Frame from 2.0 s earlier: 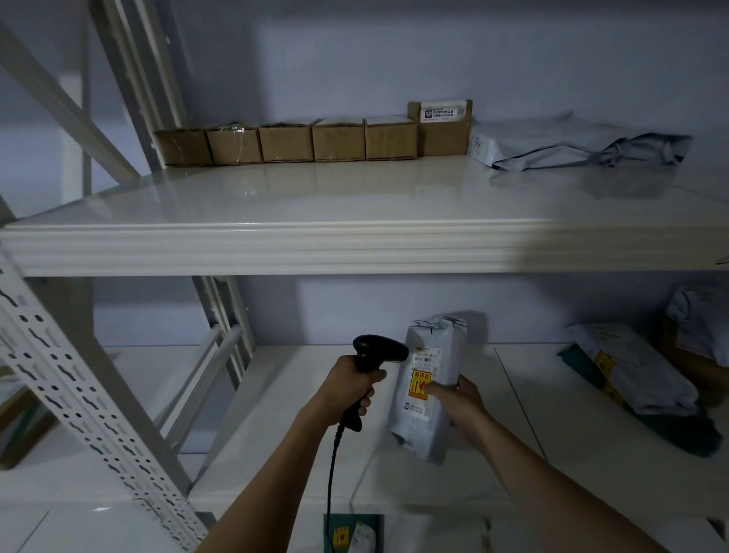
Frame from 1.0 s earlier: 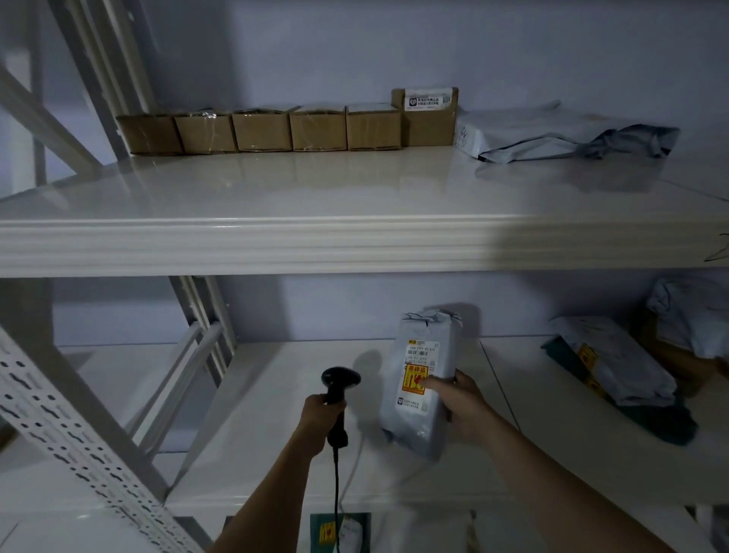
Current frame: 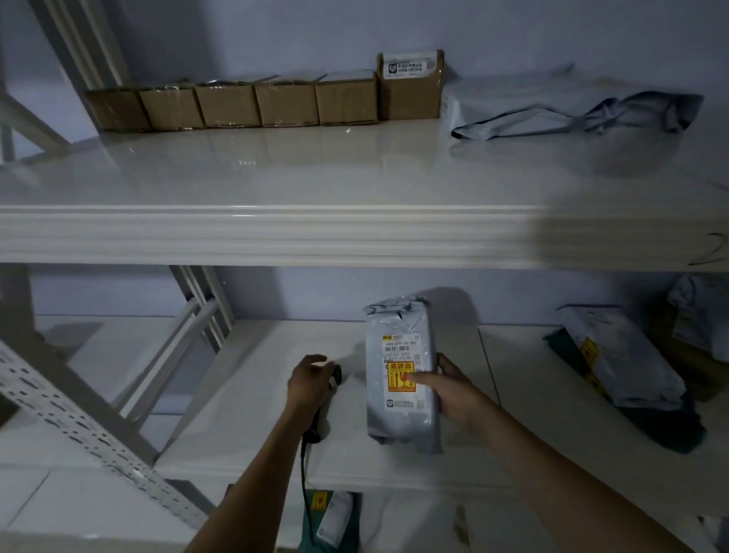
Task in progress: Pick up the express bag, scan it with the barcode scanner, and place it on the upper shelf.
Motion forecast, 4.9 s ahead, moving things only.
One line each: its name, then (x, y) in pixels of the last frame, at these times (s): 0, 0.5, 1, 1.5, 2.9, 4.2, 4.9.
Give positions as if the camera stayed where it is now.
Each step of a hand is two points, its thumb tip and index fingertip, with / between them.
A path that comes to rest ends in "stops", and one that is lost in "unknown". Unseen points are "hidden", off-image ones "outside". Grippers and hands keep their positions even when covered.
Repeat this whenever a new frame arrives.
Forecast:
gray express bag with yellow fragile sticker: (402, 374) (410, 378) (508, 413) outside outside outside outside
left hand: (330, 362)/(326, 358) (402, 400)/(388, 375) (490, 471)/(473, 426) outside outside outside outside
right hand: (405, 381)/(411, 364) (430, 416)/(425, 374) (548, 489)/(554, 429) outside outside outside outside

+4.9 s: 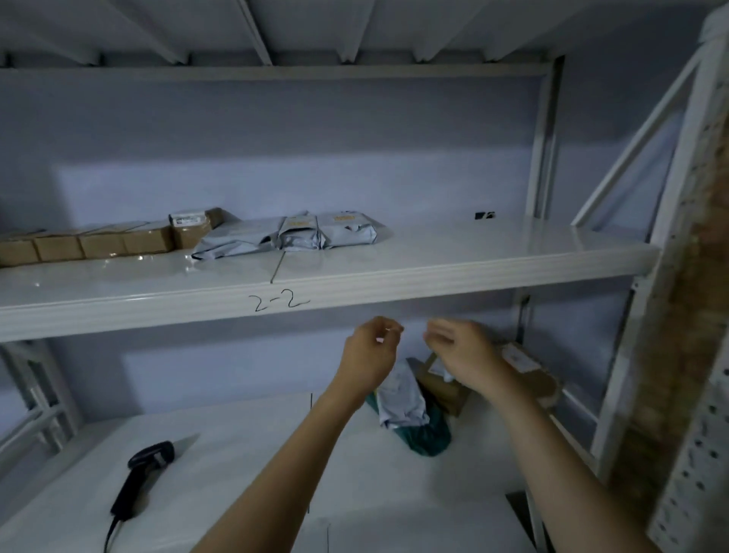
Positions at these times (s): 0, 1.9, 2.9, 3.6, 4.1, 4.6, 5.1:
black barcode scanner: (139, 475) (139, 475) (139, 475) (139, 475) (139, 475) (132, 482) (159, 489)
gray express bag with slanted white label: (401, 396) (397, 404) (331, 403) (223, 434) (196, 418) (190, 432) (206, 441)
left hand: (393, 329)/(403, 332) (392, 391)/(384, 406) (324, 390)/(324, 395) (185, 420)/(188, 429) (172, 393)/(170, 400) (145, 407)/(156, 425) (140, 481)/(132, 492)
right hand: (431, 337)/(438, 343) (409, 378)/(411, 392) (332, 389)/(333, 387) (208, 423)/(216, 420) (180, 390)/(192, 392) (167, 420)/(181, 411) (179, 427)/(199, 420)

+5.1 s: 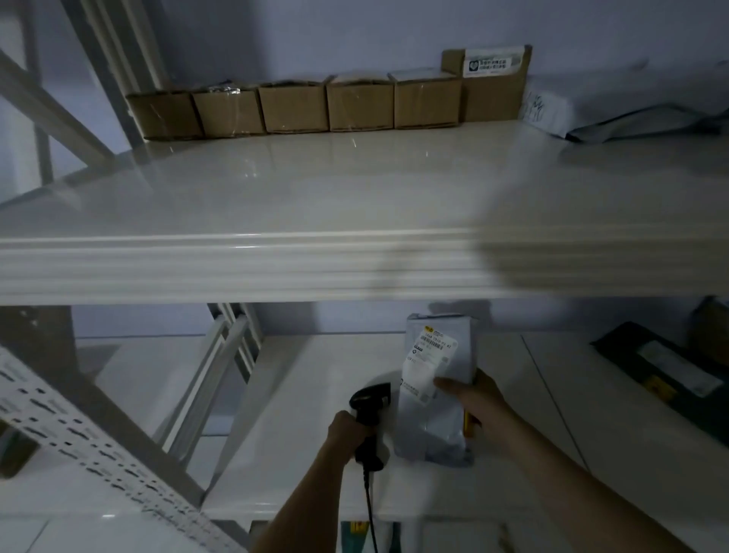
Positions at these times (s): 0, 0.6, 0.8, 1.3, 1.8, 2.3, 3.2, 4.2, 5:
black barcode scanner: (368, 422) (344, 397) (356, 381) (385, 360) (388, 355) (384, 355) (380, 412) (377, 394) (377, 394)
gray express bag with slanted white label: (436, 389) (441, 389) (439, 388) (445, 386) (447, 386) (448, 387) (477, 385) (527, 409) outside
left hand: (377, 428)/(359, 432) (356, 402)/(355, 398) (366, 385)/(367, 386) (392, 362)/(388, 370) (397, 357)/(393, 366) (398, 356)/(396, 352) (387, 411)/(376, 408) (508, 422)/(490, 391) outside
right hand: (434, 382)/(444, 370) (444, 379)/(448, 375) (445, 373)/(447, 370) (443, 375)/(446, 370) (444, 376)/(449, 369) (445, 378)/(449, 371) (481, 375)/(482, 361) (544, 425)/(528, 391) outside

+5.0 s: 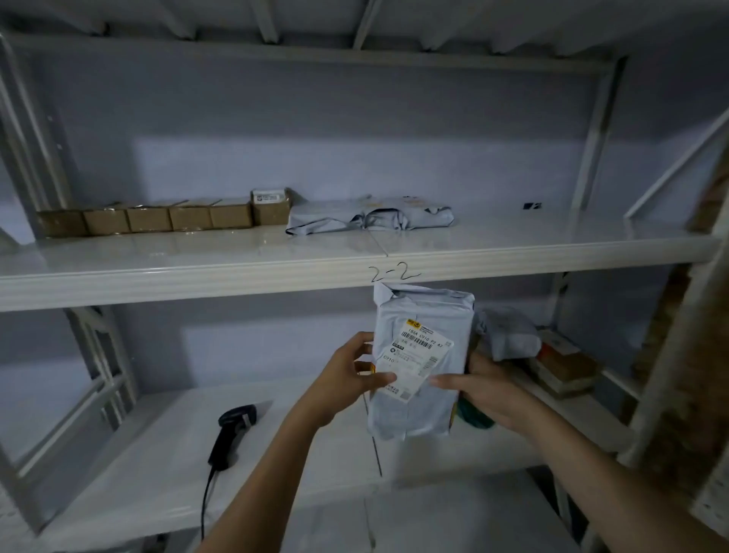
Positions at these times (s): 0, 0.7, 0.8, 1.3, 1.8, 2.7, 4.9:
gray express bag with slanted white label: (419, 360) (597, 257) (598, 244) (534, 176) (504, 218) (466, 208) (473, 210)
left hand: (394, 374)/(387, 346) (577, 259)/(558, 237) (577, 238)/(560, 220) (525, 170)/(499, 150) (511, 214)/(466, 202) (455, 214)/(428, 203) (507, 325)/(498, 325)
right hand: (429, 385)/(427, 352) (616, 257)/(610, 241) (615, 239)/(608, 222) (546, 168)/(540, 171) (503, 199)/(510, 211) (472, 213)/(477, 207) (532, 337)/(526, 333)

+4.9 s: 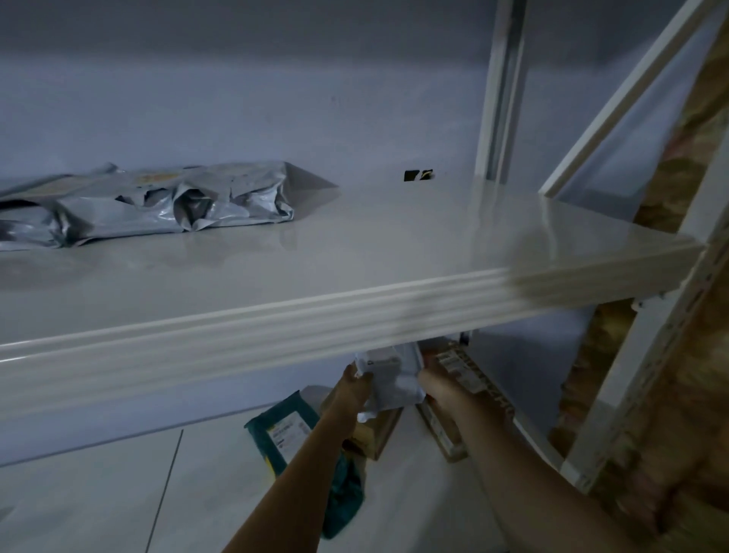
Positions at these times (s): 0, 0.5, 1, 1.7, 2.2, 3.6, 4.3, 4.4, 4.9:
gray express bag with straight white label: (390, 379) (382, 399) (313, 423) outside outside outside outside outside outside
left hand: (370, 368)/(364, 365) (378, 372)/(371, 384) (304, 413)/(290, 394) outside outside outside outside outside outside

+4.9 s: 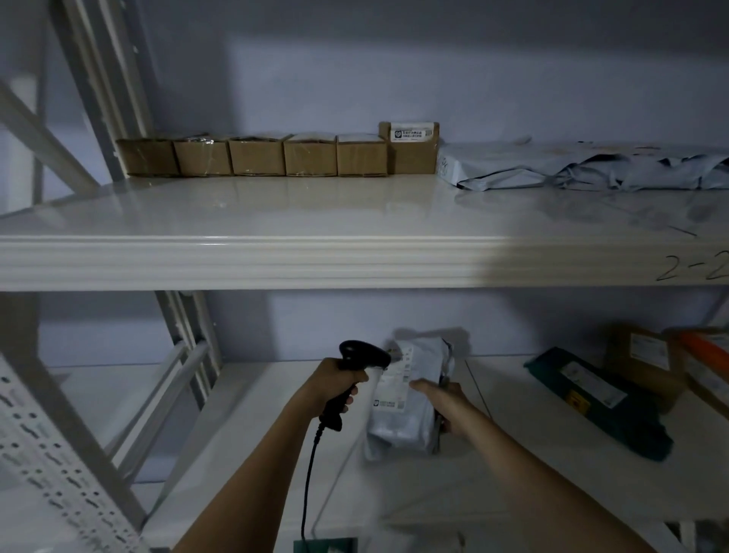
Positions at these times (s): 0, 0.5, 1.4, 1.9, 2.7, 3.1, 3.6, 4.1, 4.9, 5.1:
black barcode scanner: (349, 377) (354, 368) (352, 359) (349, 359) (349, 366) (347, 408) (342, 431) (335, 423) stops
gray express bag with straight white label: (408, 395) (416, 385) (410, 383) (409, 384) (416, 384) (423, 388) (432, 387) (431, 380) (530, 414) (621, 425)
left hand: (365, 377)/(365, 380) (364, 373)/(369, 371) (363, 361)/(367, 361) (362, 361)/(363, 362) (366, 371)/(363, 369) (356, 408)/(348, 415) (346, 429)/(335, 437) (382, 362)/(378, 361) (491, 382)/(490, 367) (571, 385)/(569, 361)
right hand: (408, 382)/(430, 388) (414, 377)/(437, 382) (410, 375)/(426, 379) (408, 375)/(424, 379) (416, 376)/(427, 377) (427, 380)/(429, 379) (438, 379)/(439, 377) (440, 375)/(431, 372) (559, 378)/(527, 389) (662, 391)/(627, 393)

